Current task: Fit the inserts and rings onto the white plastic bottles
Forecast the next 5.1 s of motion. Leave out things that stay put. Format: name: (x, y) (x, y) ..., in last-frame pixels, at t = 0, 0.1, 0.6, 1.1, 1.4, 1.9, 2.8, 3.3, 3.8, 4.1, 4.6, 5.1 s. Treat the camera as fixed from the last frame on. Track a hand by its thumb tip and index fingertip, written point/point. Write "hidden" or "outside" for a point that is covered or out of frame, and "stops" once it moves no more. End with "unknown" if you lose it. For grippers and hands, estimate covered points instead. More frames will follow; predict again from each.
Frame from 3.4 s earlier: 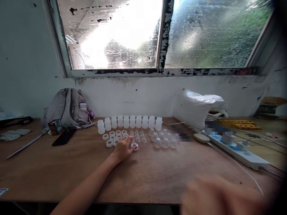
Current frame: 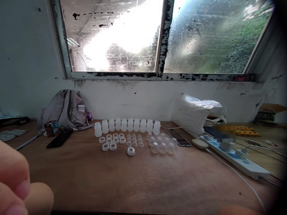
white ring with clear teat: (131, 151) (131, 151) (131, 151) (131, 151) (132, 150) (131, 150) (128, 137) (128, 142) (135, 138) (136, 133) (137, 137) (137, 138)
white plastic bottle: (156, 128) (156, 128) (156, 128) (156, 128) (156, 128) (157, 128) (127, 153) (127, 154) (131, 146) (126, 139) (128, 141) (127, 143)

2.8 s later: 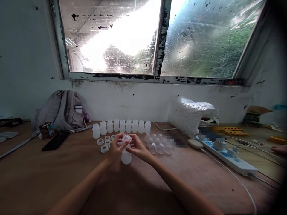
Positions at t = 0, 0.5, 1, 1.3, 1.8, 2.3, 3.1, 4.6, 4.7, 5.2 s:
white ring with clear teat: (126, 139) (126, 144) (133, 140) (135, 135) (135, 139) stops
white plastic bottle: (126, 155) (126, 157) (130, 148) (124, 141) (126, 143) (126, 145) (128, 145) (125, 144) stops
left hand: (127, 141)/(126, 135) (129, 146)/(128, 139) (134, 156)/(130, 144) (126, 148)/(123, 138) (126, 149)/(123, 141) (127, 150)/(125, 144) (128, 145)/(127, 147) (126, 150)/(125, 141) stops
right hand: (127, 149)/(127, 137) (131, 146)/(128, 137) (136, 138)/(134, 138) (140, 135)/(138, 132) (139, 136)/(139, 137) (141, 134)/(141, 138) (142, 134)/(140, 135) (140, 138)/(138, 137) stops

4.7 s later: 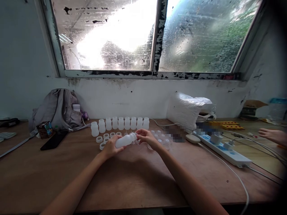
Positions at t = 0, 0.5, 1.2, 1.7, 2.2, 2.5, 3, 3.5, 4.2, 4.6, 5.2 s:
white plastic bottle: (124, 142) (124, 141) (124, 140) (126, 143) (124, 142) (124, 142) (125, 141) (124, 139) (134, 152) (131, 147) (126, 145)
left hand: (124, 147)/(123, 138) (125, 146)/(124, 139) (125, 145)/(124, 139) (125, 149)/(124, 139) (123, 147)/(123, 138) (123, 147)/(123, 137) (122, 146)/(123, 135) (125, 143)/(125, 138) (135, 152)/(138, 154) (134, 153)/(131, 142) (127, 150)/(126, 141)
right hand: (138, 135)/(136, 134) (138, 136)/(137, 133) (137, 135)/(136, 132) (137, 133)/(140, 142) (136, 136)/(137, 139) (136, 133)/(139, 142) (136, 135)/(139, 142) (135, 133)/(134, 132) (135, 134)/(132, 135) (134, 134)/(134, 136) (148, 133)/(151, 135)

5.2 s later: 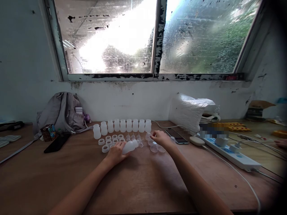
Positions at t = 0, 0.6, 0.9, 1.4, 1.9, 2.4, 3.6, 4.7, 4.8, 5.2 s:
white ring with clear teat: (135, 143) (132, 136) (133, 137) (135, 137) (135, 139) (135, 148) (137, 151) (139, 151) (139, 151) (135, 139)
clear dome cap: (154, 147) (143, 131) (140, 132) (138, 136) (138, 138) (138, 148) (140, 150) (142, 150) (142, 150) (139, 137)
left hand: (129, 153)/(128, 143) (128, 148)/(125, 141) (128, 148)/(125, 140) (129, 149)/(125, 140) (127, 148)/(125, 139) (126, 155)/(127, 144) (128, 159)/(128, 150) (130, 158)/(129, 148) (129, 158)/(128, 148) (130, 150)/(126, 139)
right hand: (150, 135)/(153, 137) (146, 132)/(145, 129) (145, 133)/(142, 128) (140, 135)/(138, 130) (138, 135)/(138, 135) (135, 138)/(135, 147) (136, 142)/(132, 145) (139, 138)/(138, 146) (139, 137)/(137, 145) (138, 137)/(137, 134)

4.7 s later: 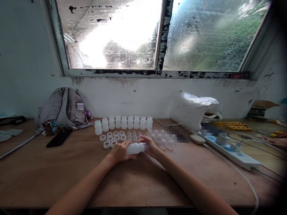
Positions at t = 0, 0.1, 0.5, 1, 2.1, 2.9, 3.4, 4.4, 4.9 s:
white ring with clear teat: (142, 148) (141, 147) (138, 135) (161, 112) (156, 120) stops
white plastic bottle: (133, 149) (132, 149) (130, 139) (158, 118) (155, 126) stops
clear dome cap: (145, 146) (145, 147) (141, 134) (163, 108) (157, 116) stops
white screw ring: hidden hidden hidden hidden hidden (127, 146) (131, 143) (133, 147) (133, 146)
clear silicone teat insert: (142, 141) (142, 141) (142, 141) (142, 141) (142, 141) (137, 144) (134, 149) stops
left hand: (132, 154)/(131, 144) (131, 154)/(130, 144) (131, 146)/(128, 135) (124, 144)/(124, 137) (121, 143)/(121, 137) (129, 148)/(130, 143) (131, 147)/(131, 139) (132, 151)/(133, 143) (133, 148)/(132, 146)
right hand: (141, 135)/(140, 143) (141, 134)/(139, 142) (141, 134)/(139, 130) (159, 110)/(163, 106) (154, 118)/(157, 112) (140, 148)/(135, 143) (140, 151)/(134, 152) (137, 149)/(133, 141) (136, 149)/(133, 146)

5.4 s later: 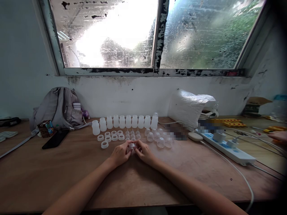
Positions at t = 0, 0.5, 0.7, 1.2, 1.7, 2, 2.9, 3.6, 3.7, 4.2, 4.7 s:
clear silicone teat insert: (132, 148) (133, 149) (133, 149) (133, 149) (132, 148) (134, 148) (134, 151) (131, 147) (131, 147) (131, 146) (127, 144)
left hand: (131, 150)/(133, 142) (130, 149)/(133, 144) (131, 149)/(133, 144) (131, 150)/(133, 145) (132, 145)/(132, 144) (134, 148)/(134, 147) (134, 154)/(135, 150) (126, 145)/(130, 143) (127, 145)/(131, 143) (133, 149)/(133, 143) (129, 147)/(129, 143)

